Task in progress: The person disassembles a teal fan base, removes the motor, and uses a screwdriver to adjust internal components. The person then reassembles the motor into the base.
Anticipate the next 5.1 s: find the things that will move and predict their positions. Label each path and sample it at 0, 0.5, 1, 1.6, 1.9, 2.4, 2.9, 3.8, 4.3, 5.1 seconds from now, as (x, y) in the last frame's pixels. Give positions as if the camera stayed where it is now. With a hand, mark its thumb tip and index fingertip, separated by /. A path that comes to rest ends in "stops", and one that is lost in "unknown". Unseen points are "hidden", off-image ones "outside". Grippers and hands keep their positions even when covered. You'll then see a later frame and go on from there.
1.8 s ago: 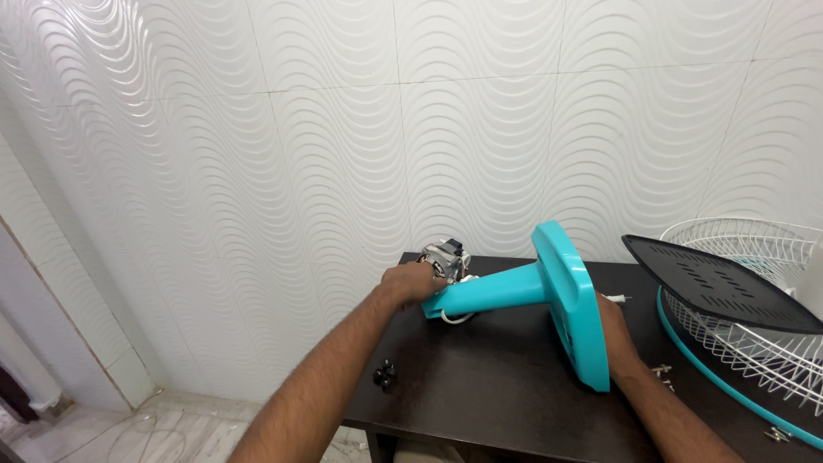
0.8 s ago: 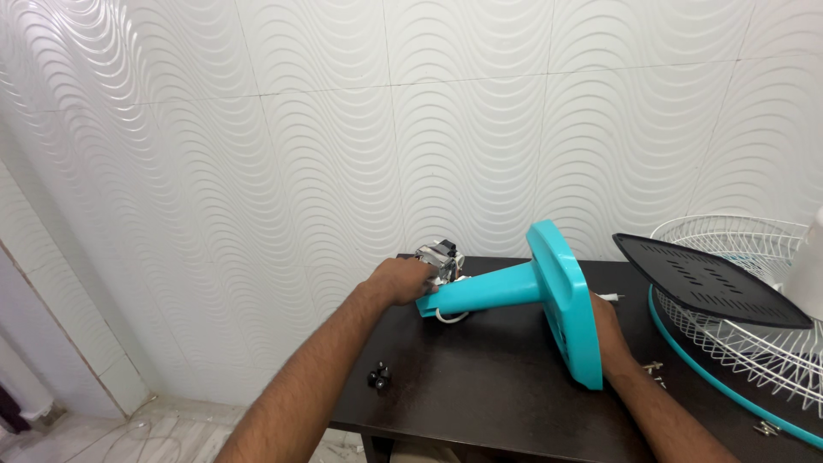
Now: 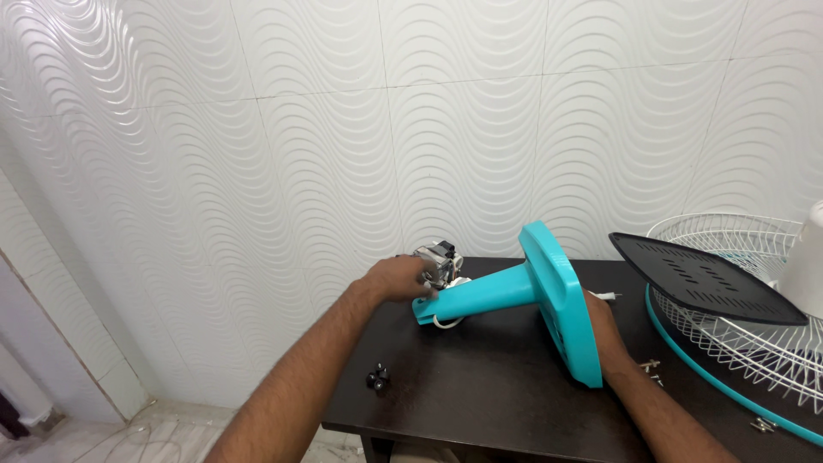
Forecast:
green-handled screwdriver: hidden (582, 283) (475, 201) (441, 289) (443, 294) (444, 294) (451, 291) stops
left hand: (432, 299)/(433, 281) (410, 309)/(429, 295) (414, 303)/(431, 294) (426, 296)/(422, 289) (408, 304)/(439, 283) (428, 298)/(419, 289) (424, 286)/(433, 275) (428, 290)/(428, 284) (423, 300)/(421, 291) (415, 298)/(437, 288)
right hand: (572, 290)/(557, 299) (555, 296)/(558, 282) (470, 211)/(462, 223) (440, 297)/(447, 297) (441, 299)/(447, 300) (442, 301)/(446, 296) (449, 294)/(448, 290) (453, 294)/(455, 288) stops

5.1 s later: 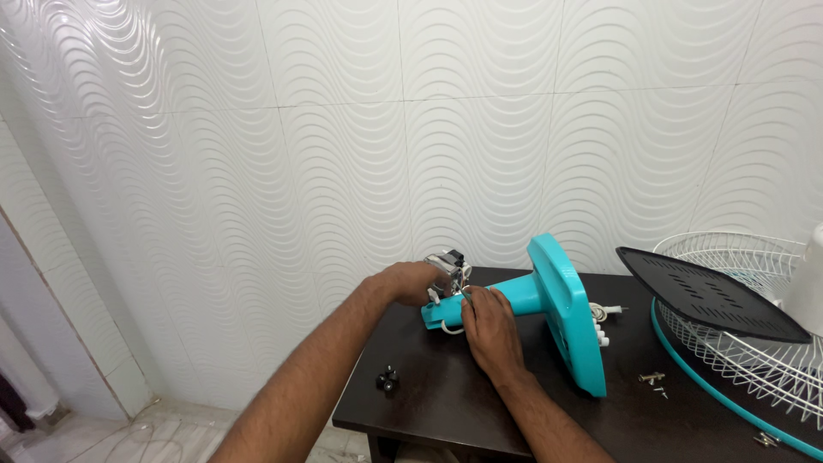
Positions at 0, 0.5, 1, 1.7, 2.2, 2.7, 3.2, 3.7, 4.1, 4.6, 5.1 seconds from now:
grey metal fan motor: (445, 268) (445, 268) (445, 268) (445, 268) (445, 268) (445, 268) (445, 268) (445, 268) (445, 268) (445, 268) (469, 261)
green-handled screwdriver: (465, 295) (467, 296) (468, 297) (468, 294) (478, 290) (476, 312) (716, 370) (703, 392) (683, 395) (692, 388) (580, 377)
white plastic wing bolt: (433, 296) (435, 298) (437, 299) (442, 266) (454, 282) (448, 292) (649, 326) (680, 384) (668, 385) (676, 387) (688, 390)
left hand: (425, 302)/(447, 292) (442, 291)/(438, 290) (436, 309)/(438, 290) (446, 269)/(431, 280) (461, 284)/(463, 287) (457, 269)/(454, 276) (474, 293)/(470, 280) (468, 299)/(464, 280) (466, 297)/(460, 280) (446, 266)/(409, 243) (473, 277)/(438, 241)
right hand: (465, 300)/(466, 294) (464, 301)/(466, 294) (465, 302)/(468, 295) (465, 299)/(467, 290) (470, 292)/(477, 278) (455, 301)/(463, 294) (667, 341)/(679, 331) (694, 398)/(702, 393) (676, 406)/(693, 391) (652, 377)/(664, 368) (540, 376)/(567, 368)

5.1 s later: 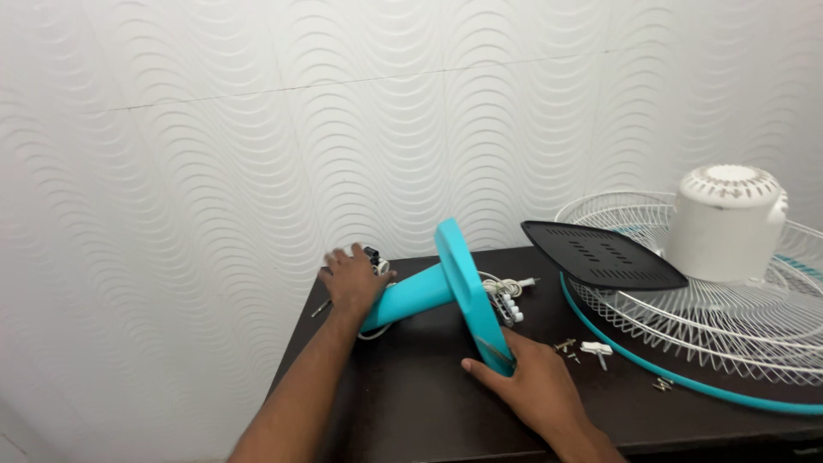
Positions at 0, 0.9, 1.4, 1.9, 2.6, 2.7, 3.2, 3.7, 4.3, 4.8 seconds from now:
teal fan base with column: (458, 288) (436, 300) (453, 286) (464, 290) (455, 294) (451, 297) (433, 319) (425, 331) stops
grey metal fan motor: (370, 265) (353, 268) (327, 236) (259, 181) (233, 98) (235, 97) (239, 91) (284, 47) (324, 41) (344, 37)
green-handled screwdriver: (499, 355) (475, 388) (487, 365) (541, 339) (522, 345) (514, 347) (478, 360) (477, 185) (422, 165) (447, 154)
left hand: (394, 274)/(352, 244) (367, 276)/(324, 274) (346, 249)/(292, 233) (308, 193)/(233, 187) (303, 120)/(212, 114) (302, 118)/(210, 112) (307, 108)/(214, 104) (353, 85)/(255, 38) (382, 76)/(288, 6) (388, 88)/outside
right hand: (462, 364)/(487, 348) (453, 386)/(465, 350) (465, 365)/(483, 357) (506, 329)/(509, 340) (481, 338)/(504, 358) (478, 340)/(491, 373) (455, 373)/(480, 413) (428, 210)/(441, 180) (402, 180)/(408, 179) (410, 165)/(419, 152)

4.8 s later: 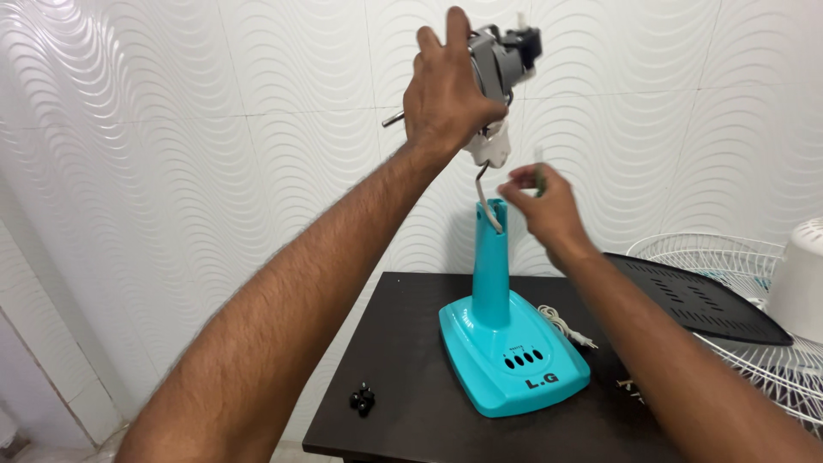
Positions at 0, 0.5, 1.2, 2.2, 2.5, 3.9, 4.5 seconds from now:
grey metal fan motor: (489, 69) (548, 137) (513, 260) (451, 319) (462, 325) (490, 344) (484, 331)
green-handled screwdriver: (539, 180) (627, 161) (601, 278) (505, 332) (519, 333) (545, 344) (559, 325)
left hand: (494, 113)/(460, 23) (514, 175)/(559, 96) (496, 251)/(499, 228) (463, 330)/(420, 299) (464, 344)/(449, 305) (465, 347)/(491, 322) (481, 361)/(465, 311)
right hand: (500, 186)/(510, 175) (616, 170)/(573, 128) (519, 312)/(540, 220) (482, 354)/(467, 290) (490, 361)/(478, 297) (520, 377)/(524, 308) (529, 352)/(540, 294)

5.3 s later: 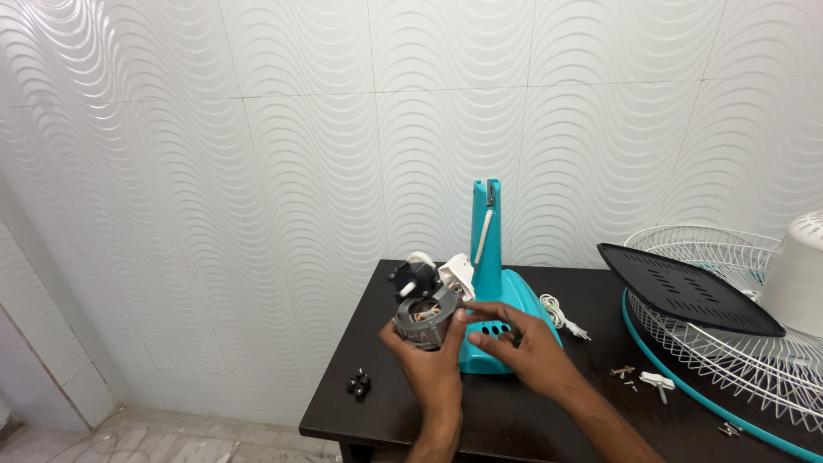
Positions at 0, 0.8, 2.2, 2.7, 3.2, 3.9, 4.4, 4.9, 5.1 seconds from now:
grey metal fan motor: (427, 310) (458, 324) (478, 312) (484, 310) (485, 310) stops
green-handled screwdriver: (512, 337) (512, 340) (533, 301) (541, 308) (562, 356) (520, 352) (491, 345) stops
left hand: (458, 310)/(407, 310) (474, 331)/(464, 343) (464, 370)/(433, 305) (462, 333)/(454, 295) (467, 338)/(451, 296) (470, 344)/(448, 300) (458, 334)/(443, 311) (455, 324)/(446, 300) (453, 327)/(444, 305)
right hand: (474, 340)/(469, 308) (505, 351)/(484, 295) (517, 309)/(506, 297) (517, 308)/(509, 288) (537, 351)/(551, 366) (527, 372)/(517, 344) (500, 354)/(483, 353) (492, 353)/(490, 338) (492, 354)/(491, 339)

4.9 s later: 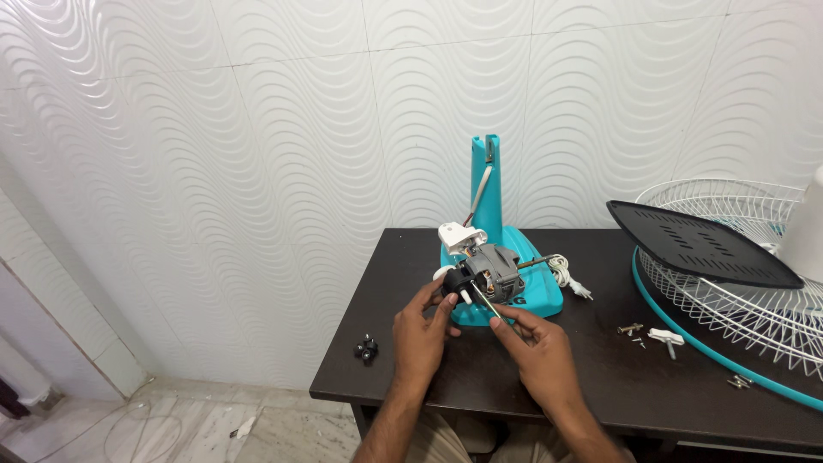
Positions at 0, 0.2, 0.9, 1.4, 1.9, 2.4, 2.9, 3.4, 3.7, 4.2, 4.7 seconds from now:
left hand: (456, 294)/(446, 271) (454, 297)/(445, 276) (451, 265)/(458, 266) (455, 269)/(462, 267) (454, 268)/(460, 267) (448, 267)/(461, 268) (447, 268)/(461, 271) (445, 269)/(459, 273) (459, 274)/(460, 273) stops
right hand: (494, 322)/(493, 307) (494, 323)/(494, 308) (503, 310)/(486, 309) (495, 312)/(489, 290) (490, 311)/(495, 302) (499, 316)/(493, 297) (493, 317)/(492, 297) (496, 312)/(489, 296) (491, 312)/(491, 290) (491, 313)/(489, 294) (498, 321)/(498, 303)

